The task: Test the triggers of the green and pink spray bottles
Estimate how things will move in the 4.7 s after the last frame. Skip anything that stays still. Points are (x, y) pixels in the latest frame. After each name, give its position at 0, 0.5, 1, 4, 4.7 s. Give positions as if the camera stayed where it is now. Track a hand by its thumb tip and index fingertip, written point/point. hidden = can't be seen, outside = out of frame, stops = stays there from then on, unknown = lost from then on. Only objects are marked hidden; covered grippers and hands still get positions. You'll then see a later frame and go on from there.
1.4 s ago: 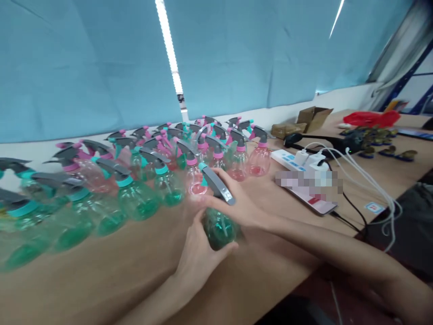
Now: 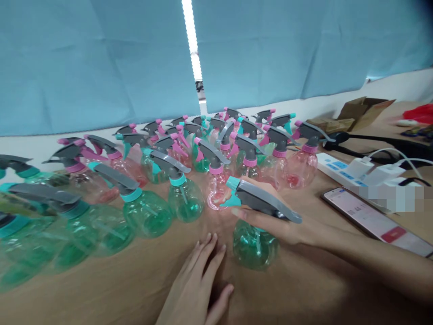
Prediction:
right hand: (237, 214)/(244, 211) (236, 215)/(246, 215) (235, 214)/(238, 210) (245, 217)/(254, 217) (248, 217)/(244, 219)

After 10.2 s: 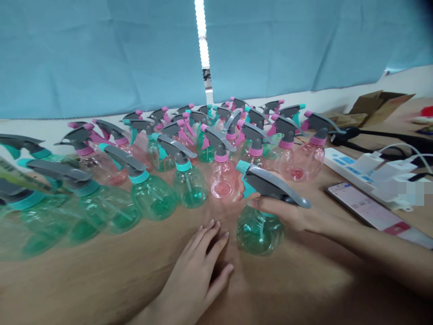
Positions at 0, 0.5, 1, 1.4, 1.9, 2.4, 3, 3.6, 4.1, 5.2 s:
green spray bottle with grey and teal trigger: (260, 222) (260, 222) (260, 221) (260, 222) (260, 222) (260, 222) (266, 223) (255, 234) (155, 303) outside
green spray bottle with grey and teal trigger: (17, 234) (17, 234) (17, 234) (17, 234) (17, 234) (17, 234) (17, 234) (17, 234) (17, 234) (17, 244)
left hand: (228, 264)/(230, 236) (228, 264)/(230, 236) (228, 264)/(230, 235) (228, 265)/(230, 236) (229, 265)/(231, 237) (228, 265)/(230, 237) (227, 262)/(230, 236) (227, 269)/(224, 230) outside/(147, 276) outside
right hand: (254, 203)/(257, 206) (249, 203)/(248, 210) (248, 205)/(256, 214) (247, 203)/(239, 205) (249, 204)/(258, 214) (252, 204)/(260, 213) (253, 203)/(258, 205) (235, 209)/(216, 192) (107, 296)/(89, 270) outside

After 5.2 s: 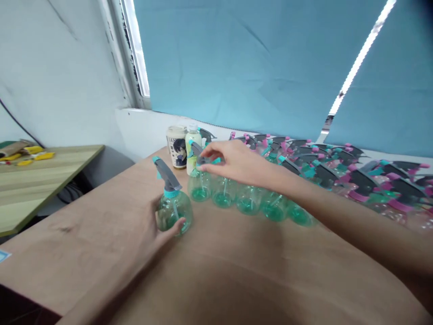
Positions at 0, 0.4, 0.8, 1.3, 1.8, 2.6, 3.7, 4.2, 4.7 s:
green spray bottle with grey and teal trigger: (174, 207) (167, 183) (171, 178) (175, 172) stops
green spray bottle with grey and teal trigger: (200, 181) (200, 181) (200, 181) (195, 190) (216, 226) (323, 259) (356, 265) (357, 266) (353, 265)
left hand: (181, 215)/(166, 196) (175, 189)/(160, 175) unknown
right hand: (201, 169)/(201, 159) (191, 153)/(198, 143) (192, 152)/(193, 144) (188, 159)/(189, 154) (223, 200)/(219, 185) (384, 261)/(360, 227) (396, 226)/(392, 229) (397, 228)/(384, 223) (385, 230)/(390, 228)

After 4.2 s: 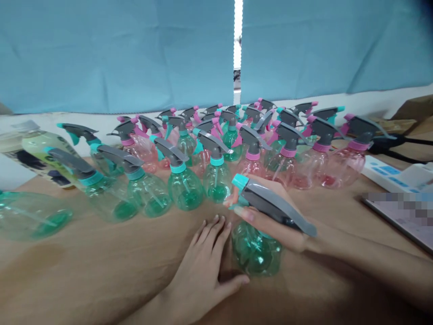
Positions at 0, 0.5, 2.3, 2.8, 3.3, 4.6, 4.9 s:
left hand: (247, 280)/(234, 229) (247, 278)/(237, 228) (242, 270)/(236, 230) stops
right hand: (240, 213)/(233, 209) (239, 215)/(242, 212) unknown

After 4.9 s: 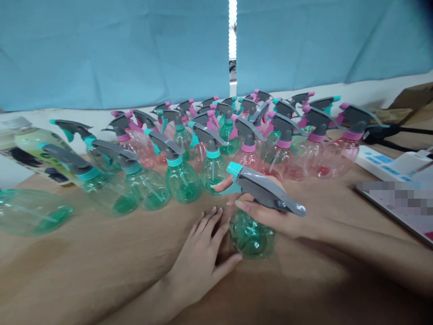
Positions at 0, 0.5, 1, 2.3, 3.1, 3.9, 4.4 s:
right hand: (243, 207)/(241, 217) (244, 207)/(238, 205) (244, 209)/(237, 202) (242, 206)/(228, 192) (242, 206)/(238, 204) (247, 211)/(239, 202) (251, 208)/(249, 207)

